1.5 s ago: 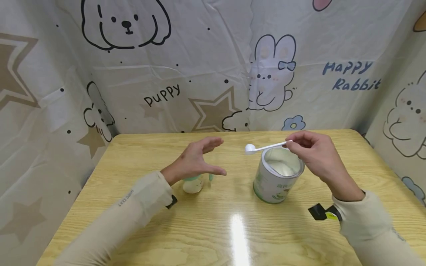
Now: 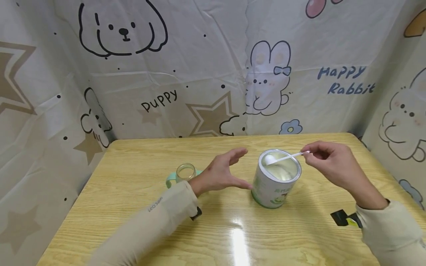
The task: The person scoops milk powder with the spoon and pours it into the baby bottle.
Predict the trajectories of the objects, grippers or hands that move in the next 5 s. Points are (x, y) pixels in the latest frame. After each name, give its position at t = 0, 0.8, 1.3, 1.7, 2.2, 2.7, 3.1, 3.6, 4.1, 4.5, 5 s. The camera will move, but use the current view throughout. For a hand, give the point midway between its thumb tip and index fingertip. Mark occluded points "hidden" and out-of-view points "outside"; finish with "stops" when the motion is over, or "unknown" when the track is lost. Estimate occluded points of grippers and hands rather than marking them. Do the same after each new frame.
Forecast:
white plastic measuring spoon: (286, 157) (278, 164) (286, 169) (288, 176) (283, 163) (287, 162) (287, 163) (287, 159) (286, 153) (281, 151) (270, 150)
left hand: (248, 166) (269, 167) (271, 167) (271, 167) (271, 167) (271, 167) (271, 166) (266, 165) (254, 163) (246, 160) (232, 156)
right hand: (301, 154) (286, 162) (289, 166) (284, 171) (293, 155) (299, 153) (300, 154) (302, 152) (303, 147) (298, 145) (286, 144)

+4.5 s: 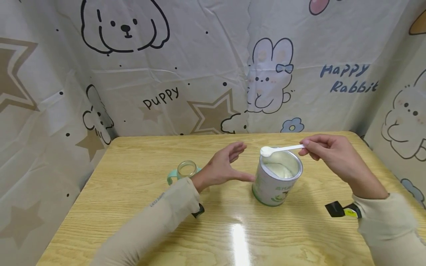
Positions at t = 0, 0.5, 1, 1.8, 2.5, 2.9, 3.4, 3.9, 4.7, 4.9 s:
white plastic measuring spoon: (282, 149) (271, 148) (259, 149) (240, 151) (223, 152) (214, 154) (206, 156) (201, 164) stops
left hand: (247, 158) (233, 154) (221, 152) (203, 158) (196, 166) (195, 170) stops
right hand: (299, 143) (288, 142) (275, 142) (256, 145) (239, 147) (230, 149) (221, 153) (214, 159) (211, 162) (211, 162)

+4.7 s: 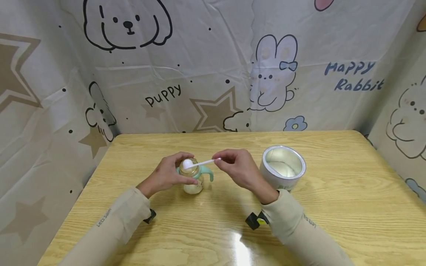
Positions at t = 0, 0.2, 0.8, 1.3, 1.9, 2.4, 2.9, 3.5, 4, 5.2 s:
white plastic measuring spoon: (201, 163) (201, 162) (202, 164) (212, 155) (229, 150) (241, 147) (255, 147) (270, 148) (282, 150) (288, 155)
left hand: (197, 168) (196, 168) (197, 168) (197, 163) (204, 157) (210, 154) (219, 154) (231, 157) (242, 159) (266, 164)
right hand: (214, 160) (214, 160) (215, 161) (225, 151) (243, 147) (255, 145) (269, 144) (284, 145) (296, 147) (299, 151)

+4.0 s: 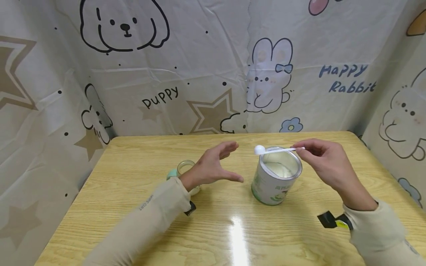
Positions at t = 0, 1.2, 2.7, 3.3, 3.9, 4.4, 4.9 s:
white plastic measuring spoon: (279, 151) (285, 156) (282, 169) (284, 156) (290, 158) (291, 154) (290, 146)
left hand: (239, 160) (263, 165) (272, 164) (272, 164) (273, 164) (269, 163) (259, 160)
right hand: (292, 148) (295, 152) (280, 161) (294, 148) (302, 148) (304, 144) (303, 139)

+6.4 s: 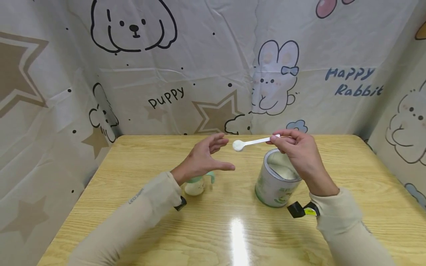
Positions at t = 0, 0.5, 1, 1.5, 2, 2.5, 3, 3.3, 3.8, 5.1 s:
white plastic measuring spoon: (256, 142) (243, 144) (230, 149) (220, 151) (209, 157) (207, 161) (205, 163) (206, 164) (209, 160) (262, 147)
left hand: (229, 149) (218, 150) (207, 158) (203, 167) (201, 169) (201, 169) (201, 169) (201, 169) (201, 170) (217, 153)
right hand: (269, 136) (256, 139) (244, 143) (233, 147) (221, 153) (217, 159) (216, 164) (216, 163) (221, 159) (274, 147)

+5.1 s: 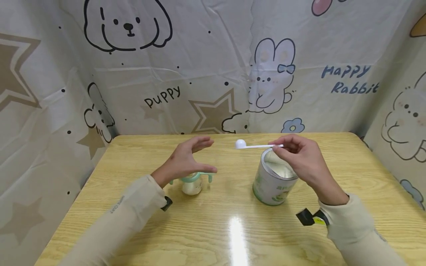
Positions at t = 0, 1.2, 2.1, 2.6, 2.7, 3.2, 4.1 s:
white plastic measuring spoon: (258, 146) (290, 153) (282, 162) (280, 169) (280, 168) (284, 157) (289, 159)
left hand: (214, 153) (247, 164) (271, 162) stops
right hand: (270, 146) (302, 152) (285, 160) (277, 162) (278, 159) (295, 147) (303, 148)

